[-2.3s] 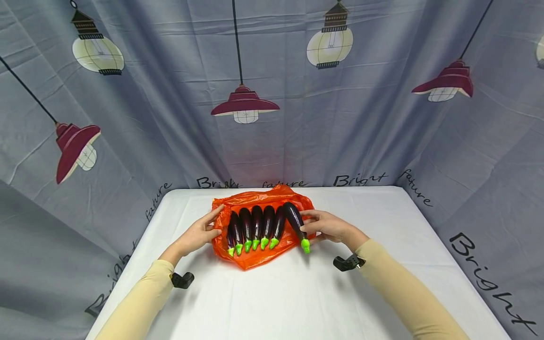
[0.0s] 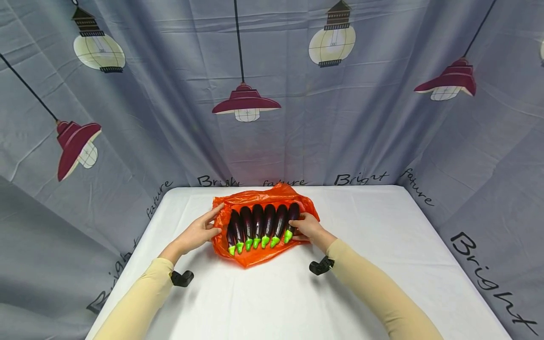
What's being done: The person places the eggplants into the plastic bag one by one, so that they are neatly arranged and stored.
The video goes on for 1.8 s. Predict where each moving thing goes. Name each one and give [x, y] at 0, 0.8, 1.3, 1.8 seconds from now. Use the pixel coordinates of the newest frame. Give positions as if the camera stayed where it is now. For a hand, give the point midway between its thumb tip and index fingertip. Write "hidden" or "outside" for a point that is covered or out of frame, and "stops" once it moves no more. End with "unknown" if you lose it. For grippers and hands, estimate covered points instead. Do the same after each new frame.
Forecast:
right hand: [298, 220] [299, 220] [304, 220] [318, 223]

